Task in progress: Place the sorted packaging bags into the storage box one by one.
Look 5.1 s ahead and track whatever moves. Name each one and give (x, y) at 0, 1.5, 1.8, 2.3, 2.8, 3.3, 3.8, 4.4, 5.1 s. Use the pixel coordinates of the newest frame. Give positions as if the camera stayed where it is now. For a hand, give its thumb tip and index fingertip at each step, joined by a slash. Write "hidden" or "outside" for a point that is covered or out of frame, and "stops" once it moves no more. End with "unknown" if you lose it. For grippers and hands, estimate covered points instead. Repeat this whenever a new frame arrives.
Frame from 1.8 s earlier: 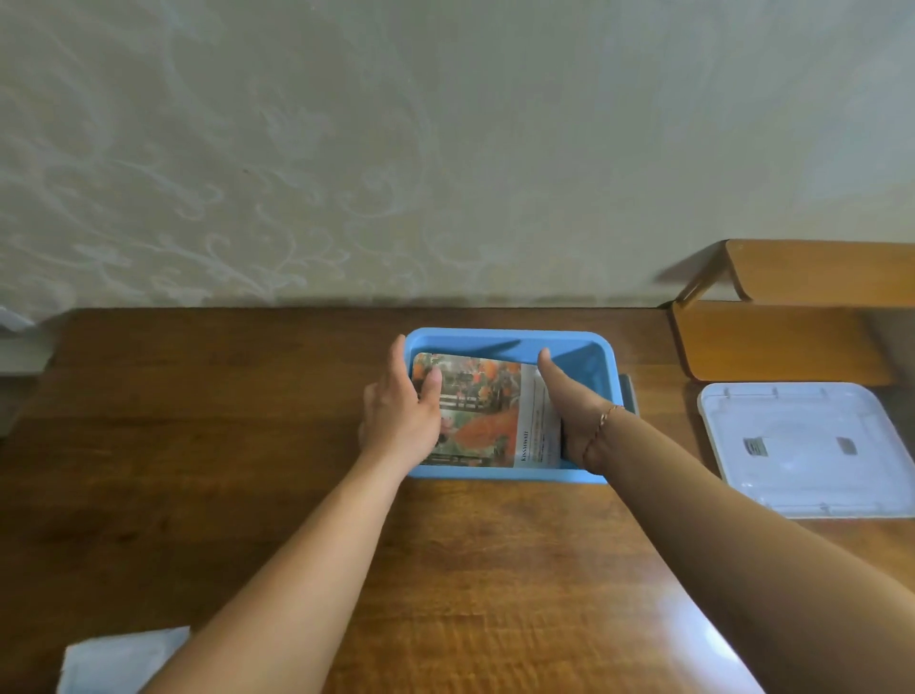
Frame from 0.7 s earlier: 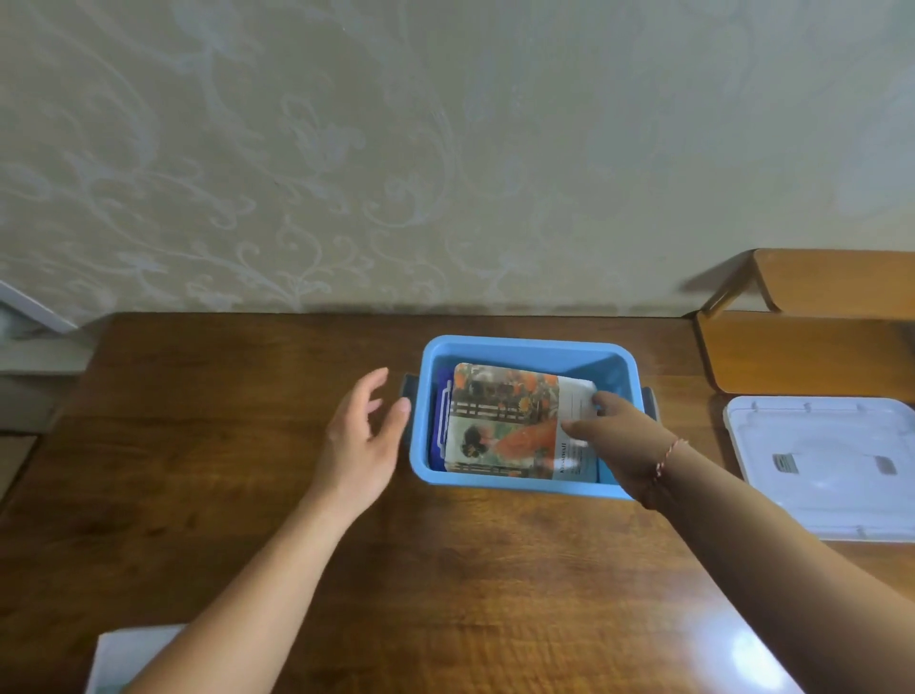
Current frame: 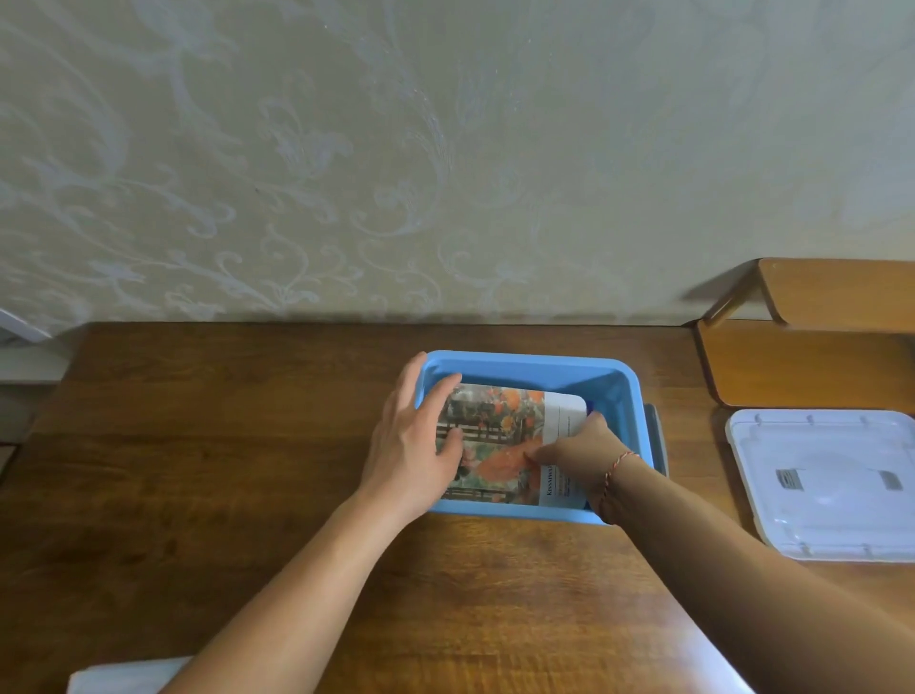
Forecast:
orange illustrated packaging bags: (512, 445) (501, 458) (490, 455) (494, 462) (493, 472) (500, 479) (496, 478) (494, 470) (482, 489)
stack of white packets: (126, 680) (126, 680) (126, 680) (126, 680) (126, 680) (126, 680) hidden hidden outside
blue plastic storage box: (532, 436) (524, 455) (522, 450) (524, 457) (516, 467) (518, 477) stops
left hand: (457, 428)/(457, 371) (477, 415)/(463, 380) (461, 433)/(459, 382) (454, 491)/(479, 378) (448, 500)/(483, 391) (485, 477)/(484, 391) (485, 456)/(476, 384) (468, 443)/(462, 384) outside
right hand: (521, 456)/(562, 425) (525, 414)/(558, 414) (508, 506)/(494, 413) (507, 516)/(492, 440) (501, 472)/(499, 403) (520, 457)/(535, 465) (517, 464)/(526, 469) (545, 505)/(561, 486) outside

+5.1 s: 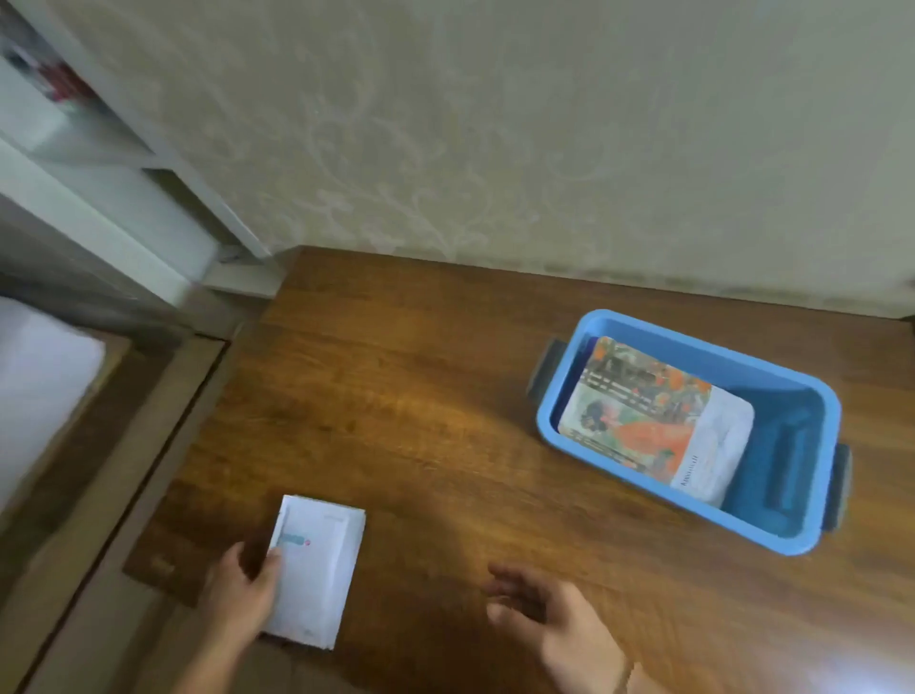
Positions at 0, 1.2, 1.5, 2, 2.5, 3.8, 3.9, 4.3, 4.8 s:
orange illustrated packaging bags: (655, 421) (655, 421) (655, 421) (655, 421) (663, 421) (661, 431) (661, 434) (658, 438) (656, 441)
stack of white packets: (315, 569) (776, 620) (864, 588) (807, 415) (857, 440) hidden hidden (794, 452) (777, 447)
left hand: (279, 551)/(240, 555) (711, 579)/(724, 512) (808, 556)/(804, 486) (667, 375)/(668, 355) (629, 419)/(646, 378) (629, 429)/(633, 390) (630, 433)/(632, 394) (620, 437)/(613, 397) (620, 450)/(607, 389)
right hand: (485, 618)/(486, 577) (817, 578)/(789, 521) (853, 554)/(833, 511) (843, 416)/(819, 382) (903, 440)/outside (780, 455)/(835, 383) (776, 451)/(828, 378) (803, 460)/(831, 401) (799, 490)/(816, 438)

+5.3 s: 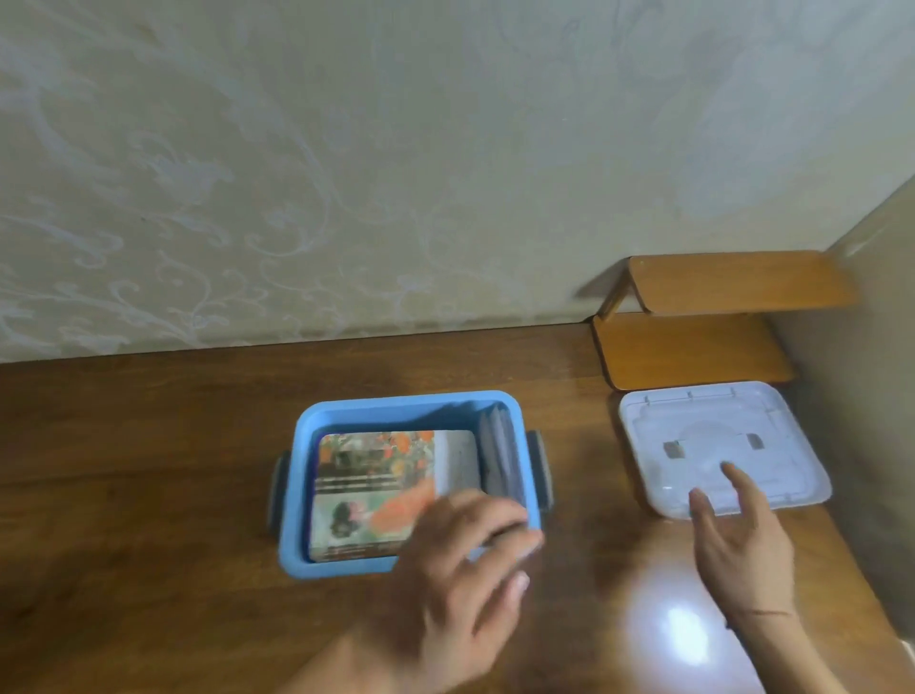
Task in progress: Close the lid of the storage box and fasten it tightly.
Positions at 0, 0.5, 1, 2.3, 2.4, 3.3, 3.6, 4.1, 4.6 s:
blue plastic storage box: (409, 484) (409, 484) (409, 484) (409, 484) (409, 484) (419, 566) (413, 568) stops
white box lid with gray handle: (719, 446) (726, 449) (751, 422) (415, 474) (415, 474) (414, 478) (414, 478) (413, 479) (406, 482)
left hand: (522, 573)/(535, 532) (658, 443)/(637, 442) (631, 390)/(630, 388) (338, 489)/(311, 439) (337, 492)/(307, 441) (292, 468)/(308, 449) (303, 470)/(269, 446) (309, 469)/(296, 453) (344, 554)/(279, 459)
right hand: (696, 482)/(720, 466) (792, 450)/(789, 452) (864, 441)/(858, 430) (515, 475)/(517, 460) (517, 476)/(520, 464) (518, 451)/(519, 444) (517, 448)/(541, 427) (508, 455)/(537, 425) (460, 538)/(513, 449)

